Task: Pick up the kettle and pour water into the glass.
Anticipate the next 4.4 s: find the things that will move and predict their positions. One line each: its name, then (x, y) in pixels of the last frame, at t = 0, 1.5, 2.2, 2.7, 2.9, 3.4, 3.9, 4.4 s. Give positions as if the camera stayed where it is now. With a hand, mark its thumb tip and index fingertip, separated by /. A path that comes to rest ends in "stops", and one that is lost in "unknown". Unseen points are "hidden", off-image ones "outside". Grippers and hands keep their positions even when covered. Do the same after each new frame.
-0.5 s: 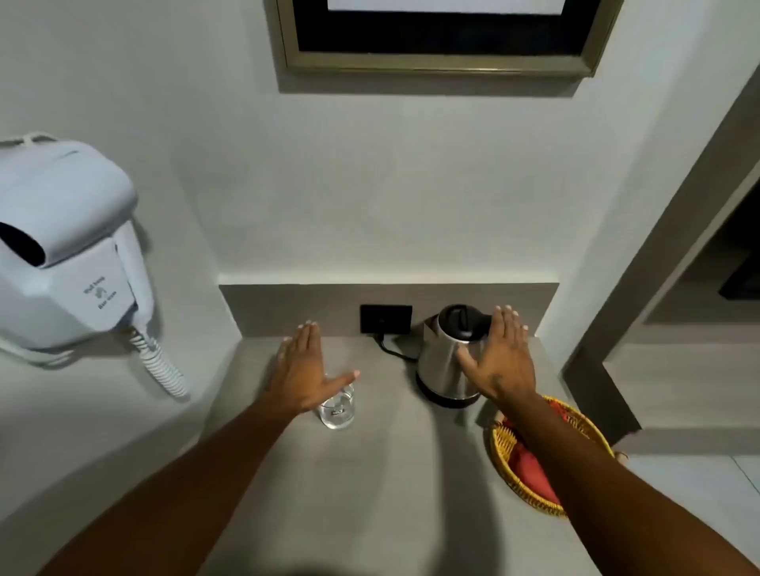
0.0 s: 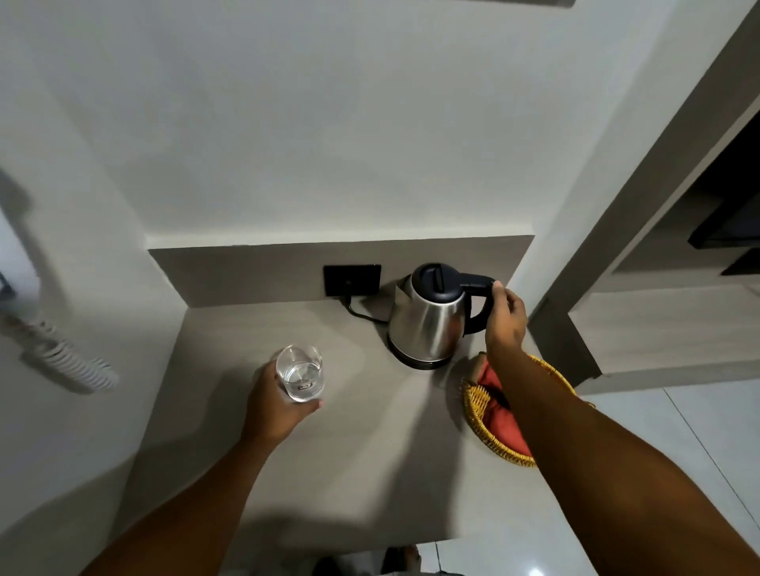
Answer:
stainless steel electric kettle with black lid and handle: (430, 316) (361, 329) (338, 316) (335, 306) (336, 304) (336, 307) (344, 314) (380, 324)
left hand: (325, 408)/(293, 365) (322, 391)/(294, 365) stops
right hand: (497, 286)/(497, 291) (333, 272)/(352, 282) (280, 279)/(309, 283) (276, 277)/(310, 278) (269, 275)/(306, 274) (271, 276)/(307, 277) (295, 266)/(319, 271) (427, 266)/(420, 283)

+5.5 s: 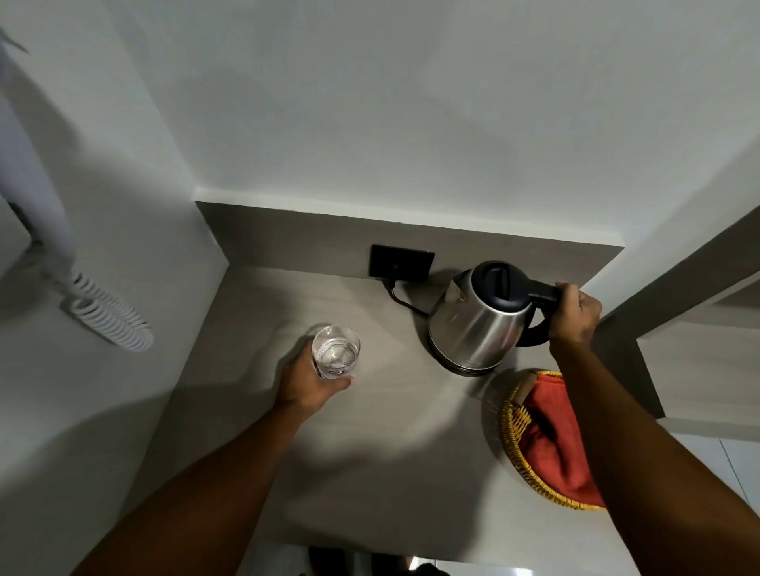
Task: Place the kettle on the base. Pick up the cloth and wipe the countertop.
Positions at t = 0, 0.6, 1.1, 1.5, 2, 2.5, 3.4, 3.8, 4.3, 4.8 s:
clear drinking glass: (336, 352) (336, 353) (337, 357) (336, 357) (335, 353) (322, 331) (296, 332) (303, 329) (319, 354) (321, 351)
red cloth: (556, 439) (556, 439) (562, 413) (558, 415) (426, 407) (403, 373) (369, 350) (330, 416) (399, 385) (556, 421)
left hand: (355, 383)/(328, 338) (356, 384)/(329, 340) (356, 410)/(327, 349) (362, 397)/(336, 348) (360, 380)/(328, 340) (347, 357)/(315, 317) (321, 362)/(289, 314) (326, 359)/(298, 315) (340, 380)/(314, 339) (342, 380)/(313, 338)
right hand: (560, 287)/(548, 298) (562, 288)/(546, 295) (531, 425)/(559, 402) (570, 426)/(572, 396) (419, 413)/(421, 386) (377, 375)/(393, 355) (348, 361)/(354, 341) (326, 444)/(311, 423) (418, 385)/(416, 353) (565, 430)/(568, 397)

